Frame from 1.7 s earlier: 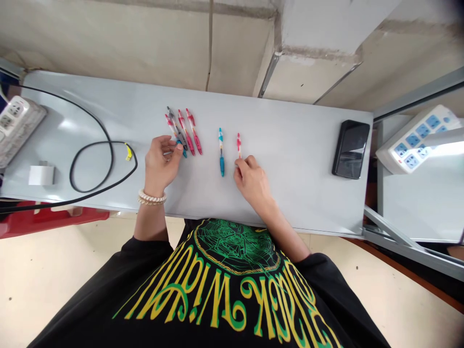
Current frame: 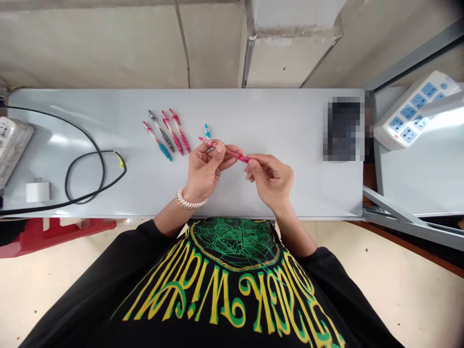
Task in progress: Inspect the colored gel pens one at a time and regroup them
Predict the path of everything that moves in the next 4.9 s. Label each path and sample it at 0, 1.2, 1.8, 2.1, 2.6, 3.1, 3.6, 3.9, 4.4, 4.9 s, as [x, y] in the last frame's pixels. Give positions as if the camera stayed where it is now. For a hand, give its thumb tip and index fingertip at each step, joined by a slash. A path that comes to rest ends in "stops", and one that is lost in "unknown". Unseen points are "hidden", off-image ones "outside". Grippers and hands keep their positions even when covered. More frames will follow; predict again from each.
pink gel pen: [225, 150] [217, 142] [226, 156] [219, 154] [231, 161] [228, 157] [227, 156] [230, 157] [231, 158] [202, 166]
left hand: [227, 145]/[225, 147] [214, 133]/[214, 139] [225, 149]/[223, 149] [213, 144]/[212, 147] [227, 150]/[223, 153] [226, 147]/[222, 151] [227, 148]/[223, 151] [228, 148]/[223, 151] [233, 152]/[228, 155] [183, 133]/[194, 160]
right hand: [248, 163]/[244, 158] [248, 157]/[237, 154] [244, 163]/[236, 160] [246, 167]/[239, 163] [243, 172]/[239, 161] [244, 166]/[244, 157] [248, 167]/[248, 159] [250, 168]/[249, 163] [253, 167]/[248, 173] [240, 178]/[236, 175]

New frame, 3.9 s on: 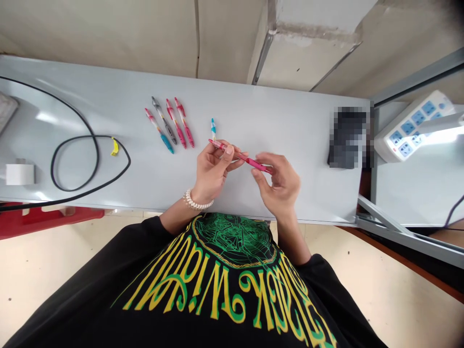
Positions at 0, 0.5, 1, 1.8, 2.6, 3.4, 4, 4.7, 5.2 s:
pink gel pen: [240, 156] [240, 156] [210, 162] [139, 138] [165, 130] stops
blue gel pen: [214, 132] [214, 132] [214, 132] [214, 132] [214, 132] [226, 155] [236, 154] [229, 149] [228, 151]
left hand: [237, 146]/[230, 148] [242, 150]/[235, 152] [190, 125]/[200, 155] [133, 110]/[123, 111] [162, 131]/[156, 128] [229, 148]/[226, 148] [233, 143]/[226, 147] [227, 136]/[224, 142] [227, 137]/[224, 144]
right hand: [256, 168]/[256, 162] [260, 167]/[254, 172] [245, 177]/[240, 174] [246, 175]/[243, 177] [231, 172]/[226, 168] [245, 169]/[238, 168] [252, 163]/[250, 160] [262, 167]/[244, 157] [267, 169]/[248, 160]

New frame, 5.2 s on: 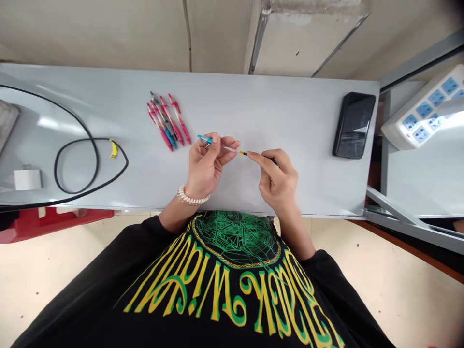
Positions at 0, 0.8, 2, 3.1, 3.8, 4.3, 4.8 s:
blue gel pen: [225, 147] [229, 147] [227, 150] [155, 131] hidden hidden hidden
bunch of colored gel pens: [170, 121] [170, 121] [170, 121] [170, 121] [214, 115] [223, 152] [229, 144]
left hand: [222, 132]/[221, 140] [229, 136]/[224, 142] [230, 138]/[226, 144] [144, 104]/[131, 107] [215, 129]/[210, 112] [245, 150]/[236, 148] [244, 140]/[237, 145]
right hand: [267, 163]/[245, 155] [252, 159]/[247, 160] [249, 162]/[243, 165] [239, 172]/[236, 173] [233, 173]/[234, 158] [217, 164]/[217, 143] [221, 167]/[229, 140]

